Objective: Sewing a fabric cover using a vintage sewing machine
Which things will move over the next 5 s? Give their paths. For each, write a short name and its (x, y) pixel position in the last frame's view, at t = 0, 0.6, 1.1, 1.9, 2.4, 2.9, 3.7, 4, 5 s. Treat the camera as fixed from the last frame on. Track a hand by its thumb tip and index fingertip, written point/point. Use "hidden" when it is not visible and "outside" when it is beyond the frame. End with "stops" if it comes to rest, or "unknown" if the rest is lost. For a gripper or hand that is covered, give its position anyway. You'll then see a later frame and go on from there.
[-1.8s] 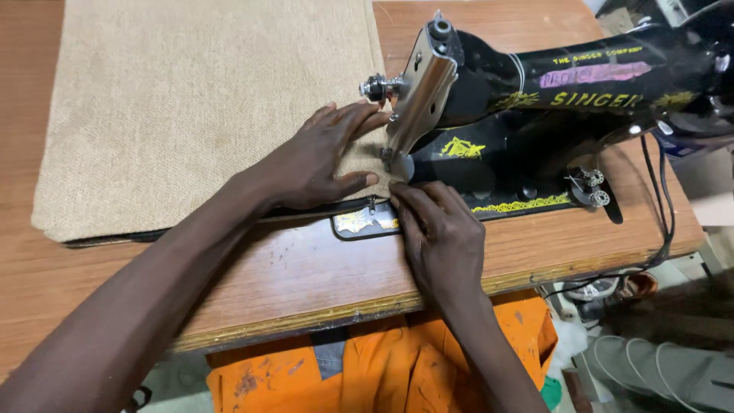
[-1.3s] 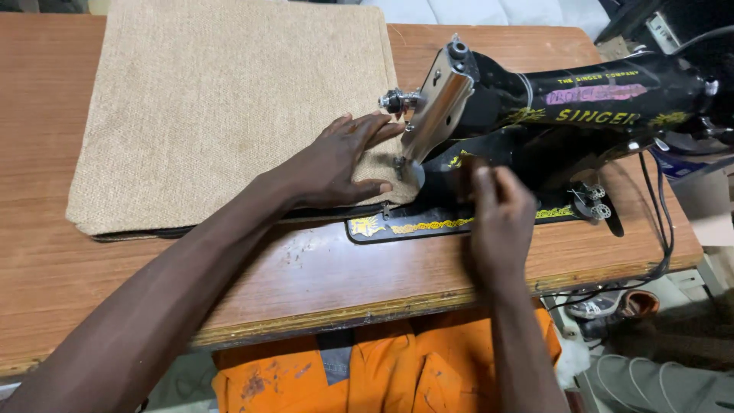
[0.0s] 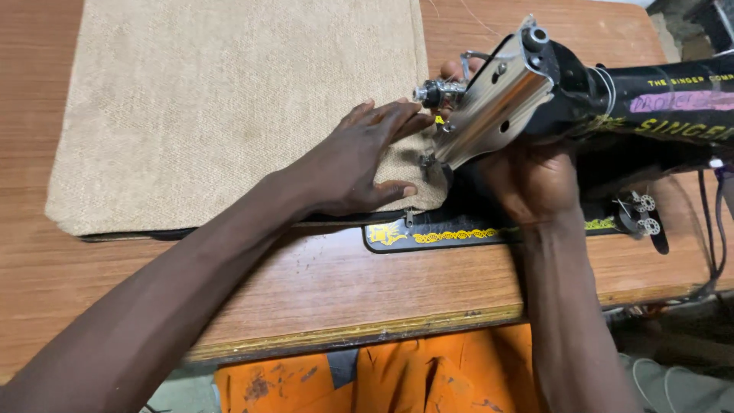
beige fabric cover with zipper: (247, 98) (242, 98) (243, 93) (233, 91) (226, 132) (192, 95) (202, 104) (212, 124) (212, 152)
thin white sewing thread: hidden hidden hidden hidden (413, 208) (413, 208) (404, 214) (400, 217) (411, 222)
left hand: (422, 192)/(422, 107) (402, 204)/(413, 113) (430, 206)/(428, 188) (371, 207)/(394, 202) (349, 308)/(351, 275) (328, 150)/(343, 134) (353, 188)/(367, 179) (332, 277)/(382, 233) (385, 234)/(388, 208)
right hand: (540, 80)/(486, 59) (536, 153)/(513, 141) outside (457, 215)/(450, 193) (436, 245)/(437, 218) (336, 281)/(341, 237) (312, 260)/(353, 227) (390, 262)/(421, 211) (397, 243)/(408, 219)

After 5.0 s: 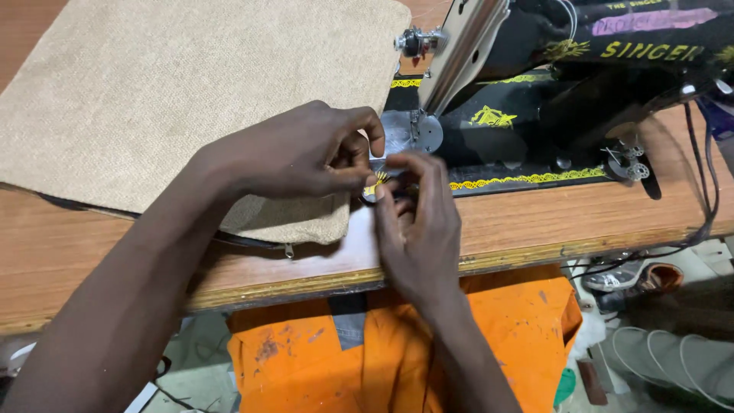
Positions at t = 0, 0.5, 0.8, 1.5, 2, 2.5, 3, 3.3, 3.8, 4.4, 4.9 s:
beige fabric cover with zipper: (206, 98) (206, 98) (206, 98) (210, 106) (208, 110) (225, 113) (183, 97) (183, 97) (195, 94) (210, 82) (195, 67)
thin white sewing thread: (396, 168) (402, 155) (405, 154) (405, 162) (407, 165) (409, 164) (408, 175) (403, 162) (408, 165) (394, 163) (408, 162)
left hand: (372, 181)/(375, 158) (362, 205)/(364, 162) (373, 207)/(356, 184) (363, 207)/(346, 208) (366, 209)/(351, 207) (368, 207)/(366, 196) (346, 156)/(347, 157) (368, 268)/(363, 175) (365, 235)/(373, 201) (365, 200)/(355, 216) (342, 196)/(322, 196)
right hand: (382, 186)/(392, 163) (367, 187)/(370, 185) (370, 184)/(370, 184) (365, 193)/(366, 197) (367, 194)/(362, 191) (368, 196)/(366, 191) (400, 195)/(403, 190) (370, 212)/(372, 211) (375, 207)/(385, 217) (382, 169)/(387, 191) (390, 176)/(401, 206)

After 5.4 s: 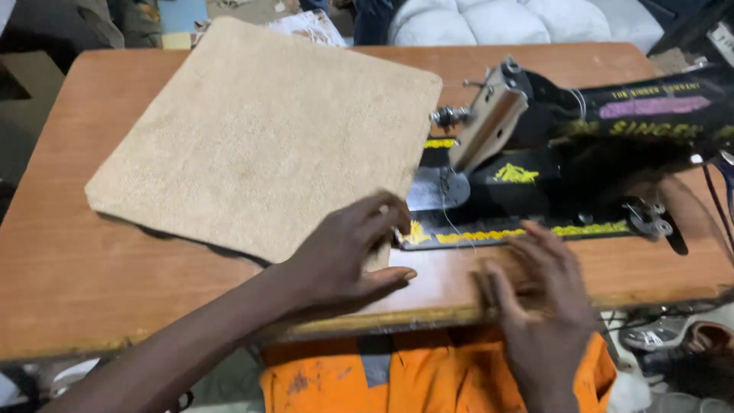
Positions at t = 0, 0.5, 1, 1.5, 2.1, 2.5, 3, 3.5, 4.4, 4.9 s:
beige fabric cover with zipper: (273, 143) (278, 173) (240, 227) (218, 241) (217, 275) (215, 266) (234, 272) (254, 283) (244, 299) outside
left hand: (416, 272)/(406, 235) (300, 327)/(329, 299) (119, 409)/(163, 393) (271, 386)/(271, 345) outside/(246, 403) (351, 244)/(345, 198) (363, 204)/(360, 154) (386, 198)/(382, 161) (288, 160)/(244, 126) unknown
right hand: (493, 262)/(512, 239) (512, 326)/(504, 317) (412, 318)/(403, 276) (383, 341)/(379, 298) (361, 350)/(355, 318) (335, 348)/(343, 284) (373, 379)/(366, 340) (401, 385)/(396, 385) (434, 355)/(433, 331) (329, 132)/(328, 117)

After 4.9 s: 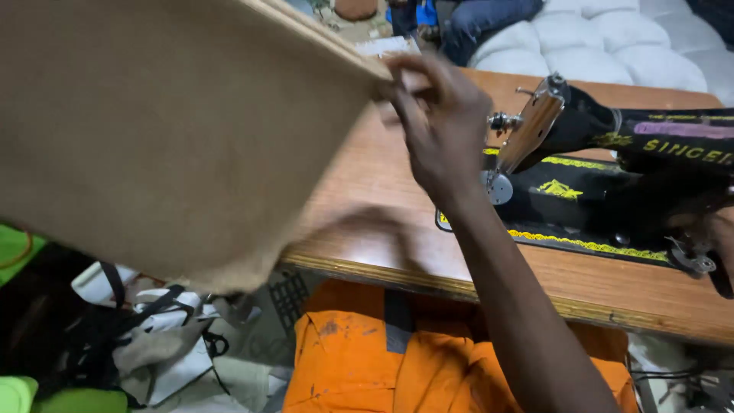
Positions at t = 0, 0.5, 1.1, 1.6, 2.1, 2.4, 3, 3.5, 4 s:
beige fabric cover with zipper: (161, 132) (325, 292) (341, 286) (345, 277) (346, 277) (347, 280) (347, 272) (354, 268) (354, 261)
thin white sewing thread: (485, 218) (485, 218) (485, 218) (485, 218) (485, 218) (485, 218) (485, 218) (516, 193) (532, 189)
right hand: (389, 81)/(391, 71) (431, 165)/(418, 156) (439, 181)/(425, 174) (422, 184)/(442, 164) (425, 199)/(439, 185) (442, 214)/(442, 207) (531, 232)/(559, 214) (507, 216)/(519, 194) (540, 252)/(540, 240)

